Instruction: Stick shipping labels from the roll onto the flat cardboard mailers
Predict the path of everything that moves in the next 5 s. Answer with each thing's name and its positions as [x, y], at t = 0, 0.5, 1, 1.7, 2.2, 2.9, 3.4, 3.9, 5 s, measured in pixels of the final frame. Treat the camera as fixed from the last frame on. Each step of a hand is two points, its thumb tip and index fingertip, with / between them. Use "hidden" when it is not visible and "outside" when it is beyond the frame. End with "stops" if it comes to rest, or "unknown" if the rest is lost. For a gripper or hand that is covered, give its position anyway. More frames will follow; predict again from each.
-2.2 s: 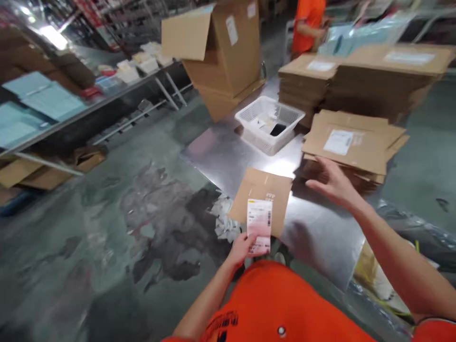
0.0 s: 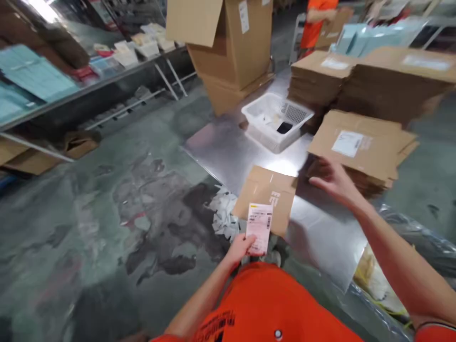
stack of shipping labels: [259, 229] [254, 230] [245, 227] [231, 225] [240, 222] [259, 231] [255, 230] [234, 256] [254, 233]
flat cardboard mailer: [267, 197] [267, 197] [267, 197] [267, 197] [266, 202] [340, 135] [340, 135] [340, 135] hidden
white shipping label: hidden hidden hidden [272, 202] [262, 208] [345, 139] [345, 139] [345, 139] hidden
white shipping label: hidden hidden hidden hidden hidden hidden hidden [258, 201] [345, 148]
left hand: [259, 236]/[258, 240] [254, 218]/[248, 225] [245, 221]/[244, 213] [226, 232]/[228, 233] [234, 227]/[236, 228] [253, 238]/[254, 234] [252, 229]/[248, 234] [234, 256]/[233, 261] [252, 238]/[253, 243]
right hand: [314, 179]/[322, 163] [254, 221]/[258, 226] [247, 216]/[251, 222] [253, 199]/[258, 188] [282, 214]/[287, 208] [266, 220]/[266, 212] [258, 213]/[260, 218] [251, 200]/[256, 189] [310, 186]/[319, 168]

